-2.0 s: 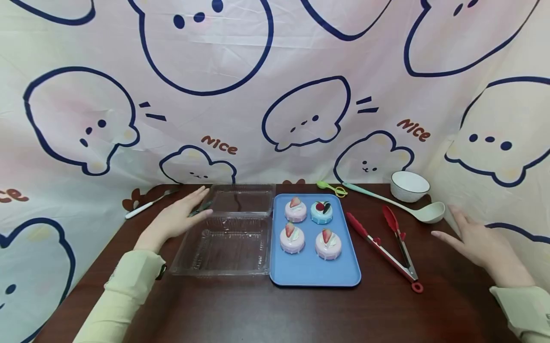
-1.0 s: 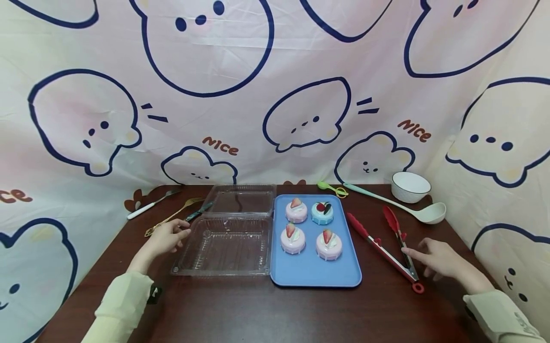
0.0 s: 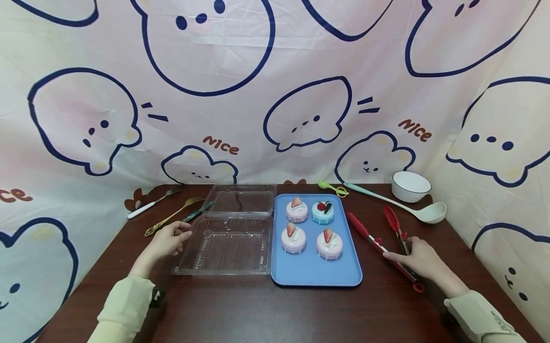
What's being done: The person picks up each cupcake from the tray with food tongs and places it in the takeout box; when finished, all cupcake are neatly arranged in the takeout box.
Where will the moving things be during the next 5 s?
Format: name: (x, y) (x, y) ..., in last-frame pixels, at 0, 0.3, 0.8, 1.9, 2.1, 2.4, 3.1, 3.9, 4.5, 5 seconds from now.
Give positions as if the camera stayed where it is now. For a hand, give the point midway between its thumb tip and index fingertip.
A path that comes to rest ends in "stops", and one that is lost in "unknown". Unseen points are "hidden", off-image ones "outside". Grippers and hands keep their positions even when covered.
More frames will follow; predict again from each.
red food tongs: (387, 245) (387, 245) (387, 245) (388, 245) (389, 245) (390, 244) (389, 240) (383, 253) (369, 263) (369, 261)
right hand: (393, 248) (392, 249) (391, 248) (391, 247) (391, 246) (392, 245) (395, 241) (388, 257) (372, 266) (372, 267)

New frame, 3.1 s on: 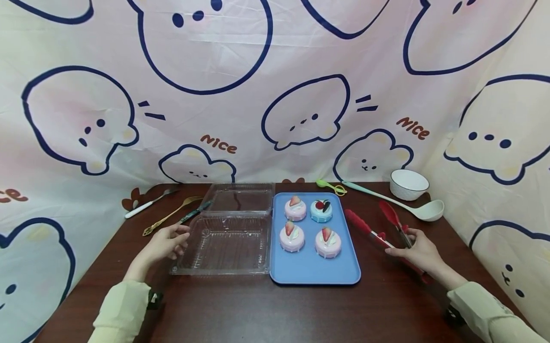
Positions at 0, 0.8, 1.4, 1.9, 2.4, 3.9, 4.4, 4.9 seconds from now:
red food tongs: (388, 238) (382, 251) (368, 261) (368, 260) (366, 252) (238, 241) stops
pink strawberry cupcake: (327, 243) (327, 243) (327, 243) (328, 242) (326, 230) (210, 236) stops
right hand: (393, 239) (387, 256) (370, 265) (370, 265) (369, 257) (239, 245) stops

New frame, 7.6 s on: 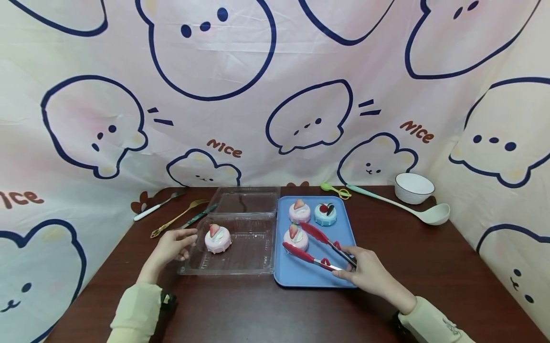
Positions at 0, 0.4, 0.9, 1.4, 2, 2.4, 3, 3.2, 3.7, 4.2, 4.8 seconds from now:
red food tongs: (329, 256) (329, 257) (331, 255) (331, 246) (300, 243) (274, 251) (260, 256) stops
pink strawberry cupcake: (296, 240) (296, 240) (298, 236) (297, 224) (262, 227) (237, 240) (227, 253) (226, 253) (224, 256) stops
right hand: (331, 261) (330, 262) (332, 259) (333, 251) (301, 249) (276, 253) (261, 258) (260, 257) stops

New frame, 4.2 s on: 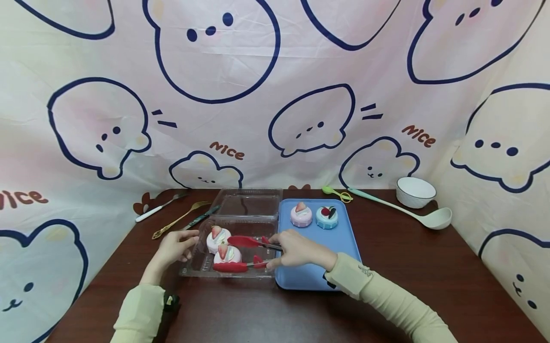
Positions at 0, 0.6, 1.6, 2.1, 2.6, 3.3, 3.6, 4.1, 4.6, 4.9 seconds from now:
red food tongs: (259, 255) (259, 255) (324, 227) (359, 224) (356, 229) (356, 230) (356, 225) (349, 210) (312, 217) (297, 230)
blue cherry cupcake: (327, 217) (327, 217) (327, 217) (327, 217) (327, 217) (328, 216) (327, 211) (319, 193) (276, 200) (261, 216)
right hand: (261, 255) (262, 255) (328, 231) (360, 230) (356, 235) (356, 235) (357, 231) (350, 217) (313, 223) (296, 233)

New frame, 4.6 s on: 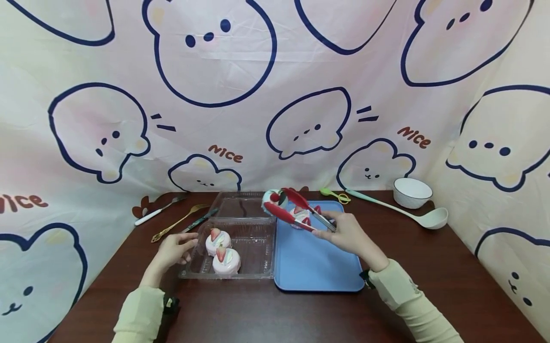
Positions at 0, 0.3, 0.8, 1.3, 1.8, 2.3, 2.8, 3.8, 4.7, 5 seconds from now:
red food tongs: (309, 217) (295, 231) (278, 243) (276, 245) (273, 245) (272, 245) (272, 245) (285, 232) (327, 229) (327, 230)
blue cherry cupcake: (274, 201) (259, 217) (247, 235) (245, 237) (242, 239) stops
right hand: (310, 223) (294, 234) (280, 246) (276, 249) (274, 252) (274, 252) (274, 253) (285, 237) (327, 232) (326, 235)

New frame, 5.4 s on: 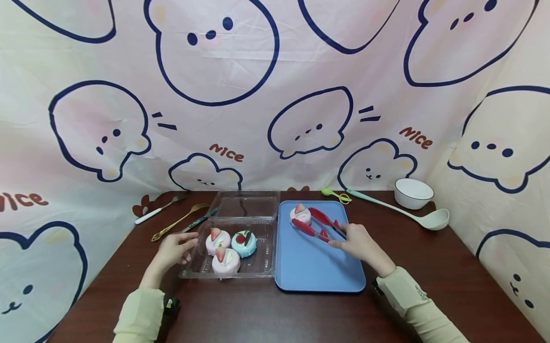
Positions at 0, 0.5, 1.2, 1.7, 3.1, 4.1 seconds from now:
red food tongs: (328, 232) (328, 232) (314, 238) (298, 262) (287, 253) (285, 252)
pink strawberry cupcake: (300, 215) (299, 215) (273, 216) (254, 246) (252, 256) (253, 263)
right hand: (328, 234) (328, 236) (317, 243) (300, 263) (290, 259) (289, 257)

